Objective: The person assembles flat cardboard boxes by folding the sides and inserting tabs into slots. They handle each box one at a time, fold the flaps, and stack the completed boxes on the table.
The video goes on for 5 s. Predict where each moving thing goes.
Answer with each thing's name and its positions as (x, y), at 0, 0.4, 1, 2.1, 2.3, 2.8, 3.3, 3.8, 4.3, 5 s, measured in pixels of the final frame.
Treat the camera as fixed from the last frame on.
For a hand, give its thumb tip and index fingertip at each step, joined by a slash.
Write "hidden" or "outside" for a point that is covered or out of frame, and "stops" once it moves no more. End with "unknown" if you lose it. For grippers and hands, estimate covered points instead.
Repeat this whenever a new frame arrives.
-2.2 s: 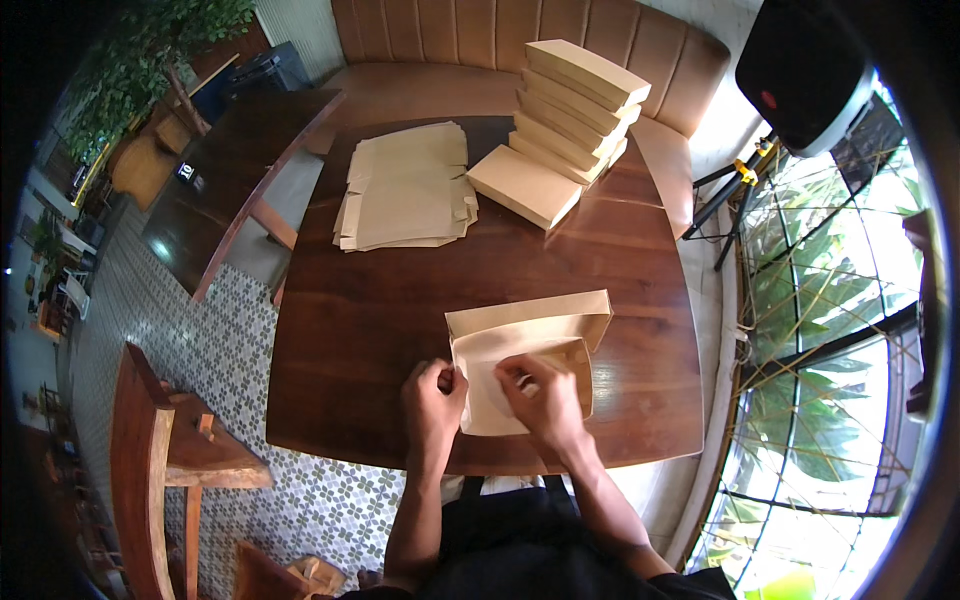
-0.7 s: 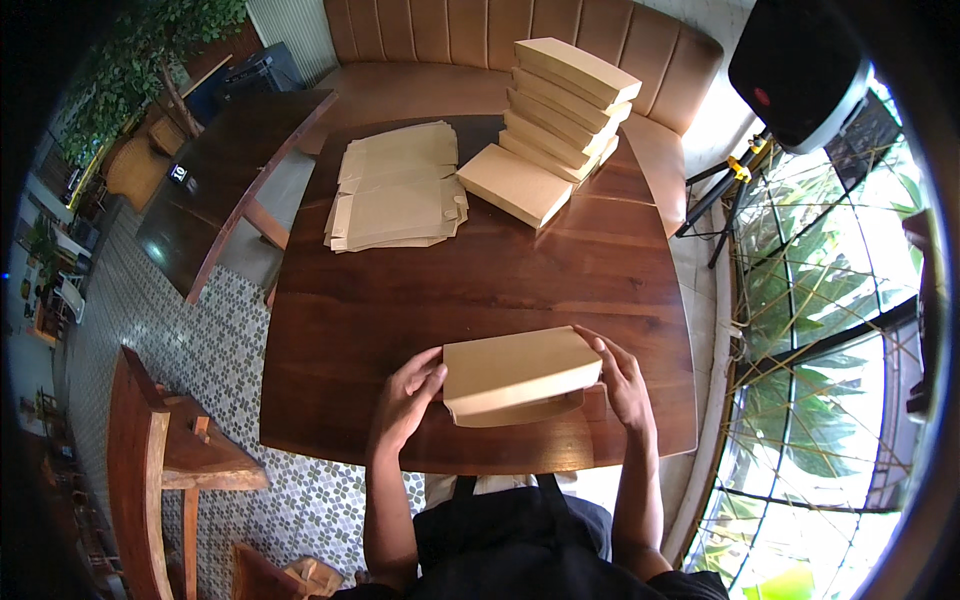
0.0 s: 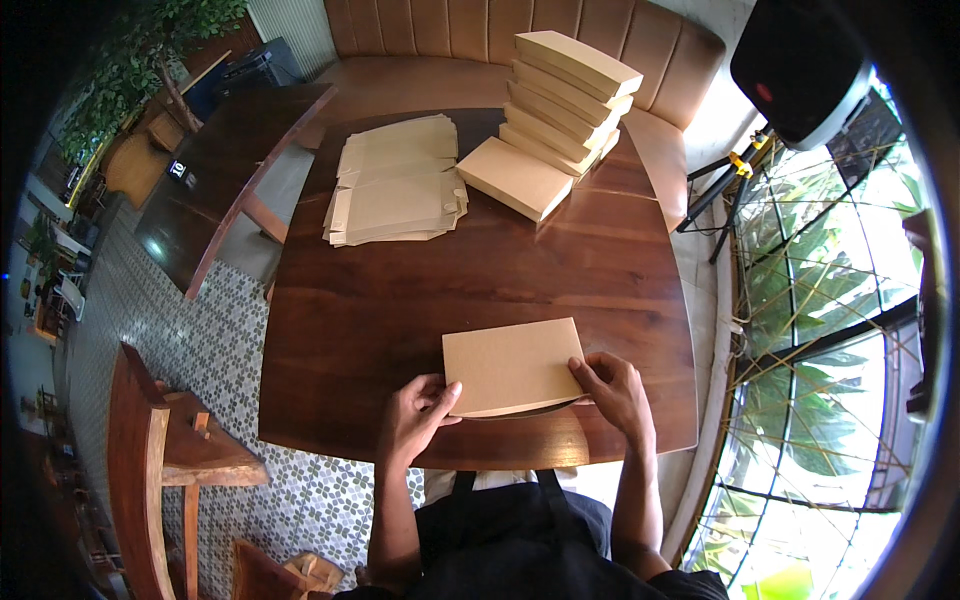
brown cardboard box: (513, 367) (511, 353) (508, 333) (508, 310) (507, 306) (505, 313) (506, 298) (508, 283) (538, 300) (538, 295)
left hand: (456, 382)/(454, 383) (457, 385)/(454, 383) (451, 375)/(451, 367) (451, 339)/(461, 353) (449, 342)/(458, 352) (442, 343)/(452, 347) (425, 335)/(439, 328) (532, 325)/(477, 288) (555, 366)/(543, 316) (541, 355)/(551, 322)
right hand: (574, 360)/(578, 370) (572, 353)/(575, 357) (577, 338)/(575, 334) (572, 309)/(569, 324) (569, 310)/(568, 319) (568, 316)/(565, 326) (563, 316)/(567, 327) (549, 346)/(566, 323) (545, 358)/(559, 300) (555, 347)/(564, 301)

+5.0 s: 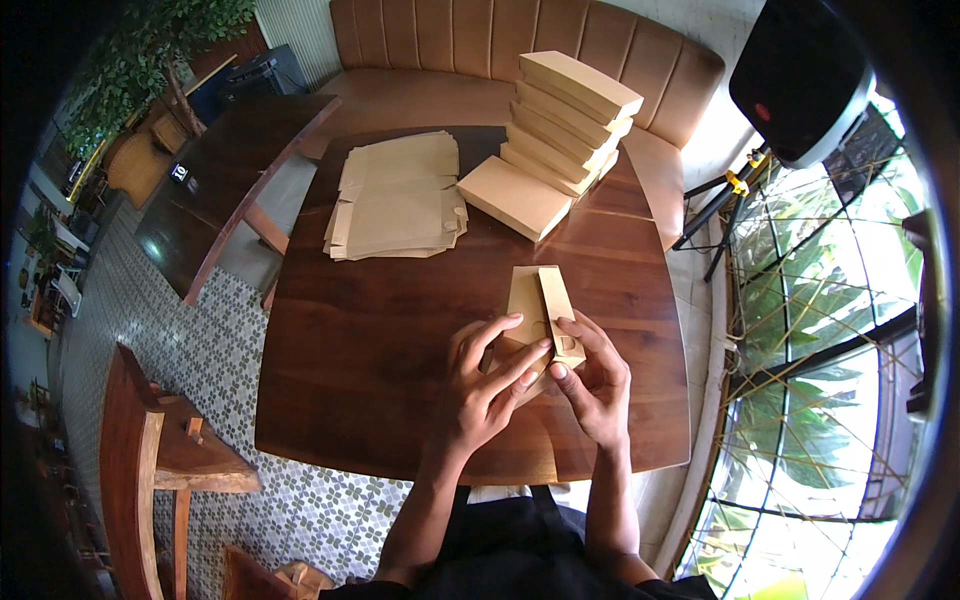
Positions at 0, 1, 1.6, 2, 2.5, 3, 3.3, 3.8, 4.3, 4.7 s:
brown cardboard box: (537, 318) (503, 327) (531, 198) (525, 179) stops
left hand: (538, 374)/(548, 343) (459, 338)/(436, 312) (460, 336)/(458, 325) (465, 339)/(469, 335) (435, 260)/(430, 223) (404, 228)/(404, 222) (412, 232)/(412, 224) (430, 231)/(422, 229) (405, 215)/(405, 208) (410, 232)/(412, 228)
right hand: (551, 366)/(561, 322) (533, 379)/(558, 316) (588, 224)/(576, 234) (582, 202)/(575, 214) (579, 263)/(577, 260) stops

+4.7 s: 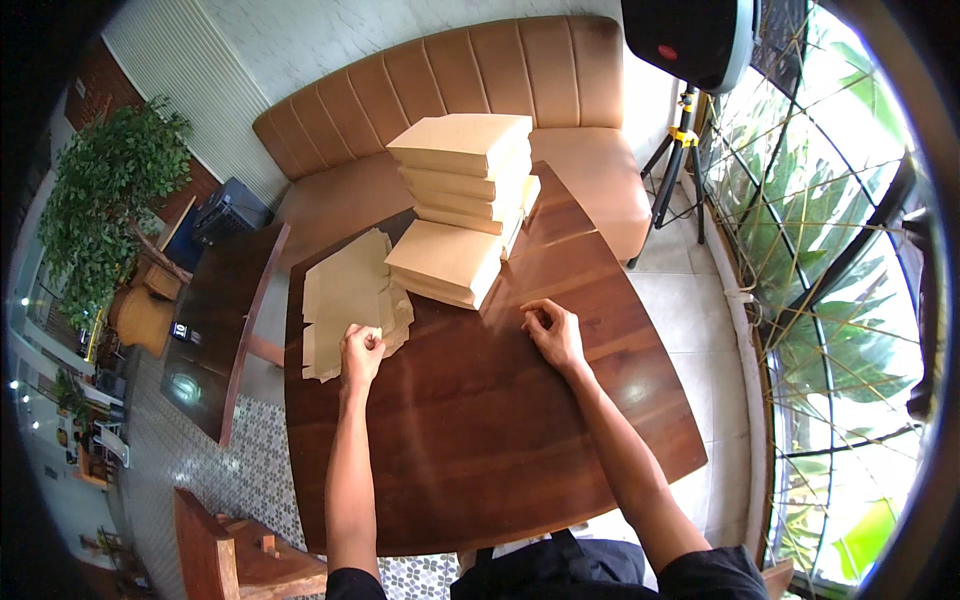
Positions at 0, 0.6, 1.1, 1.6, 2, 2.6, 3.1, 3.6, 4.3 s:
brown cardboard box blank: (351, 294) (350, 296) (351, 296) (350, 297) (343, 292) (374, 401) (501, 442) (511, 446) (518, 484)
left hand: (377, 337)/(377, 333) (383, 350)/(376, 337) (376, 352)/(368, 341) (371, 346)/(367, 341) (333, 319)/(330, 312) (331, 484)/(336, 481) (499, 526)/(496, 508) (435, 394)/(432, 392) (444, 450)/(439, 439)
right hand: (529, 312)/(526, 309) (530, 312)/(527, 310) (529, 312)/(526, 310) (529, 312)/(527, 310) (531, 312)/(528, 308) (526, 341)/(524, 346) (584, 377)/(576, 372) (568, 366)/(570, 340) (465, 446)/(466, 437)

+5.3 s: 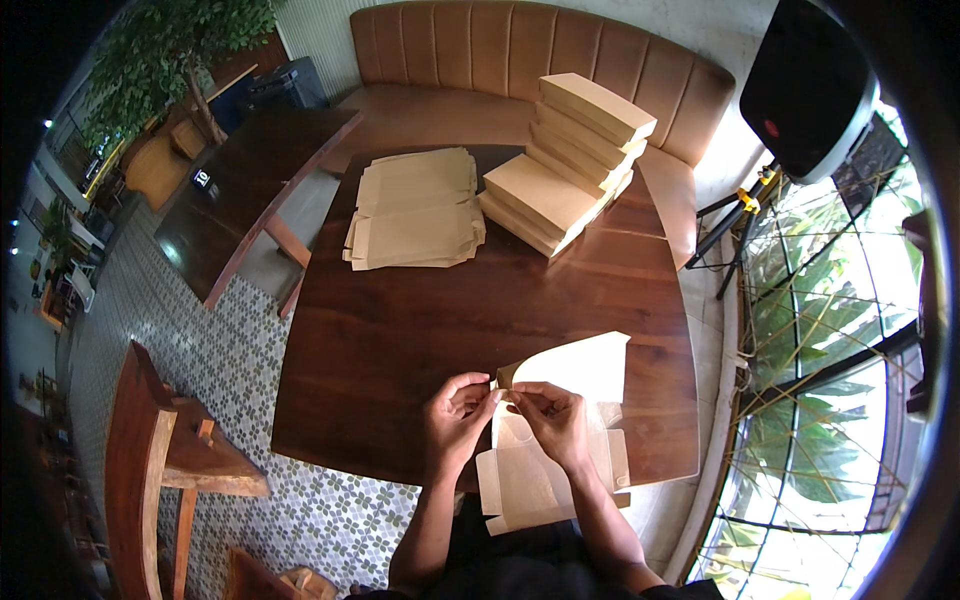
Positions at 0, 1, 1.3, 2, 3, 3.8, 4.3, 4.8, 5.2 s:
brown cardboard box blank: (558, 432) (562, 423) (569, 399) (572, 396) (562, 411) (522, 416) (524, 438) stops
left hand: (500, 395)/(486, 375) (501, 396)/(477, 388) (495, 393)/(474, 385) (498, 392)/(480, 377) (479, 382)/(466, 369) (454, 339)/(442, 336) (537, 346)/(534, 371) (533, 373)/(529, 374) (534, 371)/(530, 372)
right hand: (514, 396)/(511, 387) (512, 400)/(511, 386) (510, 398)/(511, 384) (514, 396)/(506, 387) (489, 385)/(491, 381) (573, 328)/(575, 328) (560, 358)/(564, 352) (553, 374)/(561, 359) (548, 379)/(560, 365)

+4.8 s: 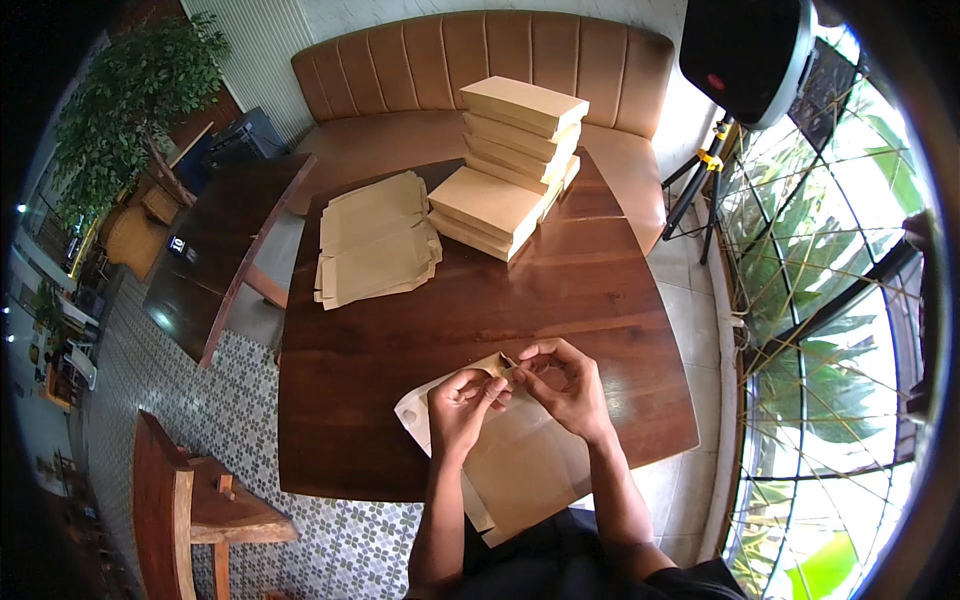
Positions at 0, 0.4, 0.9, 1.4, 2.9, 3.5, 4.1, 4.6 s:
brown cardboard box blank: (502, 444) (503, 444) (502, 444) (498, 444) (534, 394) (533, 385) stops
left hand: (501, 377)/(499, 378) (500, 375)/(500, 376) (499, 375)/(498, 370) (495, 371)/(489, 357) (462, 407)/(463, 408) (455, 383)/(456, 390) (470, 410)/(463, 406) (465, 404)/(458, 401)
right hand: (519, 375)/(524, 358) (514, 380)/(524, 365) (513, 377)/(522, 361) (505, 382)/(501, 364) (454, 382)/(467, 376) (471, 409)/(476, 394) (482, 395)/(480, 391) (478, 404)/(475, 391)

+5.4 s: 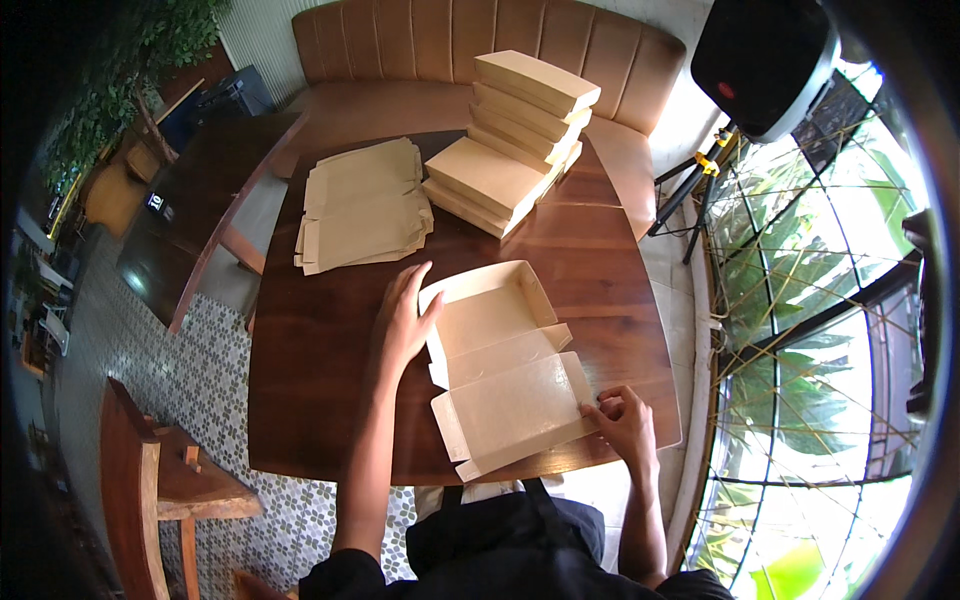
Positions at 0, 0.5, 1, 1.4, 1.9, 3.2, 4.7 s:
brown cardboard box blank: (502, 364) (484, 320) (500, 335) (512, 350) (508, 350) (467, 370) (471, 364)
left hand: (439, 298)/(431, 267) (414, 419)/(410, 430) (429, 316)/(422, 305) (459, 378)/(443, 370) (444, 379)/(438, 351) (539, 386)/(536, 383) (533, 381)/(533, 380)
right hand: (589, 407)/(607, 399) (623, 376)/(623, 377) (581, 369)/(583, 366) (572, 375)/(578, 363) (569, 378)/(568, 362) (557, 376)/(560, 364) (546, 381)/(554, 363)

